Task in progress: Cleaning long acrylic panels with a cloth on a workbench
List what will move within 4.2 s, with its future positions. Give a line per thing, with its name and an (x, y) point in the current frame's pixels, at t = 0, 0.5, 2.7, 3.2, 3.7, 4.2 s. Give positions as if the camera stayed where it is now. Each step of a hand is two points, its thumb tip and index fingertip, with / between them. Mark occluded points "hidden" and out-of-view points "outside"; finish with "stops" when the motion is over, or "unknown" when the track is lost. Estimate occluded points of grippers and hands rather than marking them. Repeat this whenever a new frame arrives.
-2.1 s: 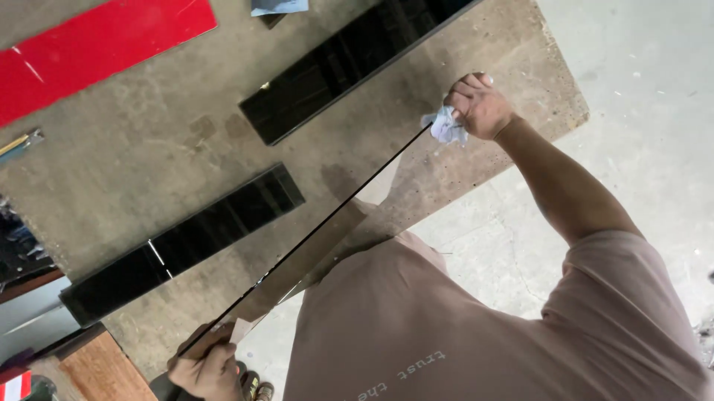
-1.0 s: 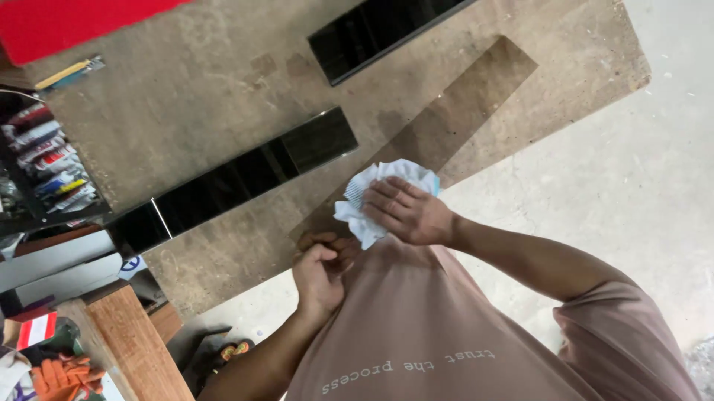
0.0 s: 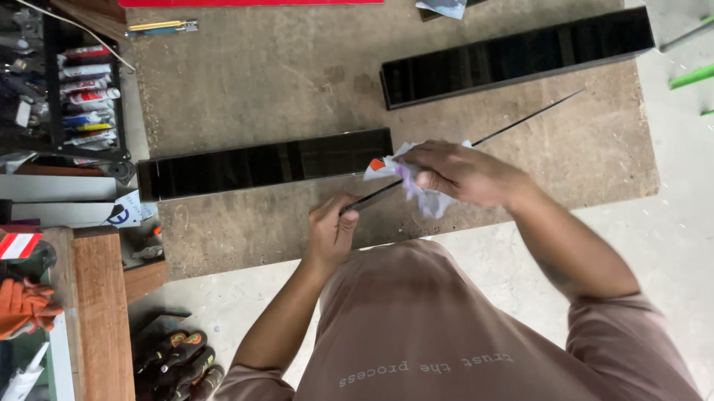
long smoky transparent acrylic panel: (465, 149) (457, 144) (377, 180) (420, 178) (426, 174) (447, 160)
crumpled white and blue cloth: (422, 182) (390, 180) (566, 126) (518, 128) (533, 125) (348, 207)
left hand: (352, 209)/(363, 206) (357, 200)/(354, 206) (268, 241)/(268, 244) (312, 219)/(318, 233) (314, 213)/(319, 226) (295, 193)/(317, 203)
right hand: (405, 181)/(400, 170) (364, 196)/(372, 185) (596, 125)/(585, 120) (500, 154)/(502, 137) (501, 129)/(519, 116) (337, 256)/(331, 207)

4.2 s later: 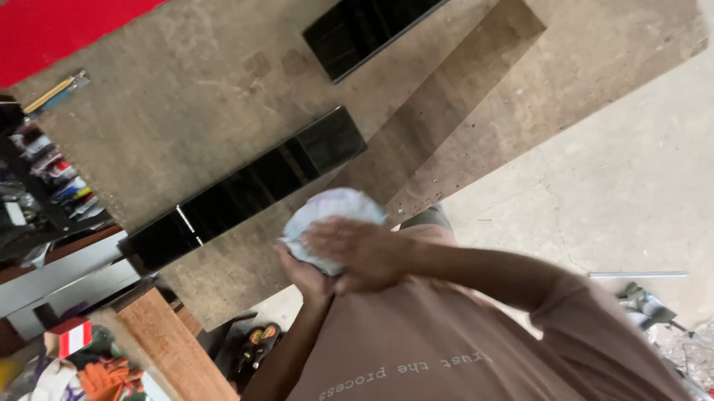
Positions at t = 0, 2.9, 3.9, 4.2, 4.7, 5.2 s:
long smoky transparent acrylic panel: (424, 128) (461, 50) outside outside outside outside
crumpled white and blue cloth: (331, 226) outside stops
right hand: (336, 291)/(312, 239) outside outside outside outside outside

